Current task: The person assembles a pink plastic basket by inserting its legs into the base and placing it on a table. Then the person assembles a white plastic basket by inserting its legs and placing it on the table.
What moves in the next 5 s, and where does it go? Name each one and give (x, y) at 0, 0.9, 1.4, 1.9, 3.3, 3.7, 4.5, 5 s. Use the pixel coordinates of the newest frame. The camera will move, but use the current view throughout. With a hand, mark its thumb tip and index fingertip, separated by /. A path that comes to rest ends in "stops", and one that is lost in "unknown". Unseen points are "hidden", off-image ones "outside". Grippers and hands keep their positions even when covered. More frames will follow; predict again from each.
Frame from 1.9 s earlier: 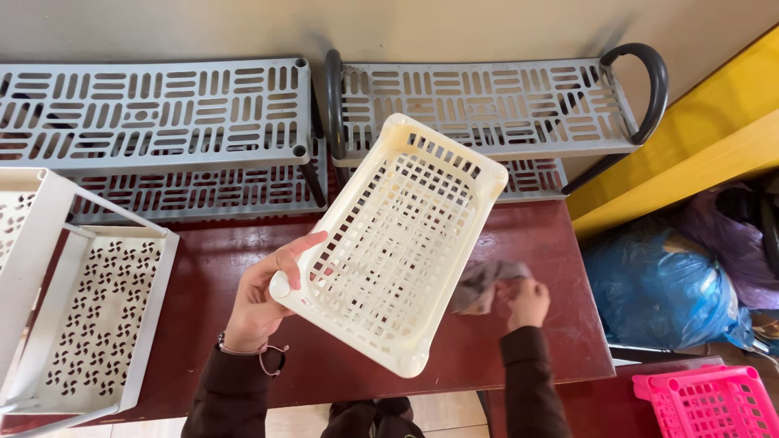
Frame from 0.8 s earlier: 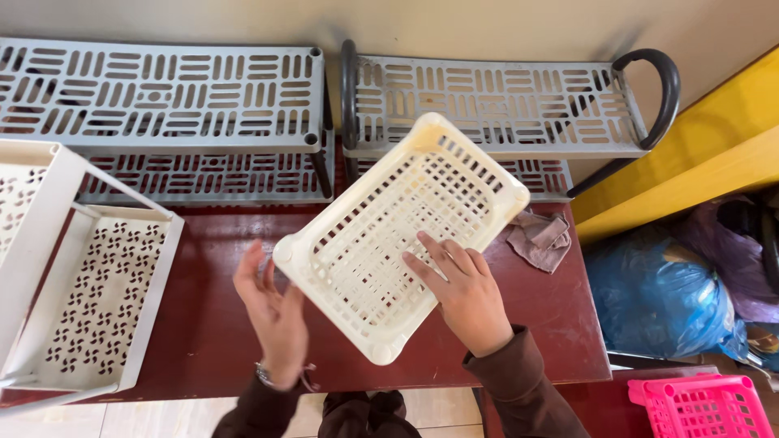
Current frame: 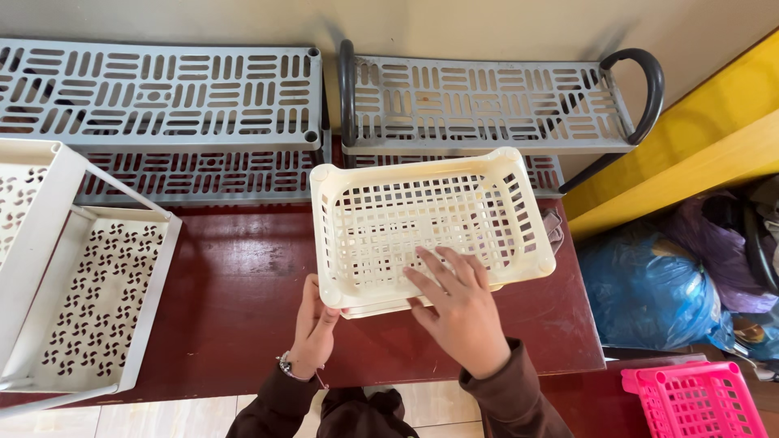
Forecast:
cream plastic basket tray: (428, 231) (423, 233) (425, 235) (411, 226) (413, 223) (411, 222) (417, 222) (418, 225)
left hand: (334, 304)/(339, 289) (318, 304)/(337, 301) (317, 306)/(336, 309) (339, 299)/(293, 288) (419, 287)/(422, 278) (417, 289)/(421, 277) (412, 299)/(424, 277) (309, 267)/(276, 228)
right hand: (415, 302)/(408, 271) (426, 298)/(414, 268) (426, 301)/(422, 268) (525, 276)/(532, 269) (544, 280)/(514, 252) (552, 278)/(507, 249) (529, 266)/(533, 221) (532, 263)/(536, 227)

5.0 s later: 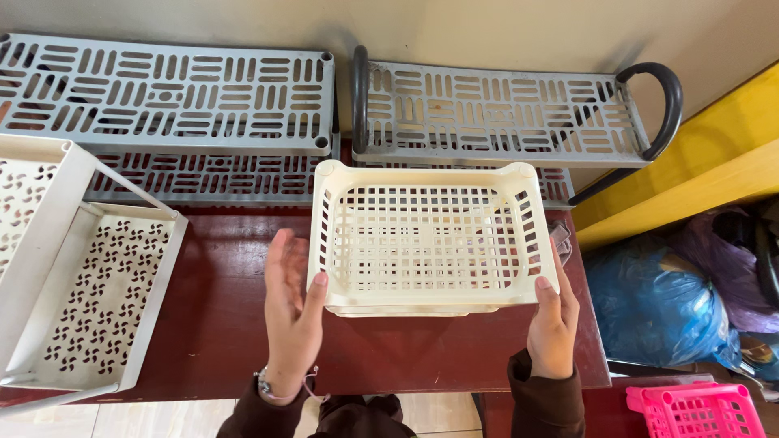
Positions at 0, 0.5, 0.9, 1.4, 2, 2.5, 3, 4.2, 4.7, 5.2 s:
cream plastic basket tray: (428, 236) (462, 233) (582, 286) (678, 340) (568, 331) (540, 330) (550, 324) (535, 323) stops
left hand: (320, 276)/(288, 236) (354, 296)/(323, 240) (481, 348)/(472, 289) (589, 407)/(588, 342) (509, 366)/(503, 321) (485, 361)/(474, 317) (494, 357)/(489, 322) (331, 313)/(316, 297) (343, 304)/(351, 288) (355, 303)/(343, 293)
right hand: (542, 279)/(546, 243) (596, 291)/(589, 256) (711, 360)/(705, 345) outside (636, 376)/(634, 364) (598, 368)/(605, 360) (603, 356)/(619, 345) (356, 316)/(354, 280) (350, 319)/(345, 300) (350, 317)/(346, 305)

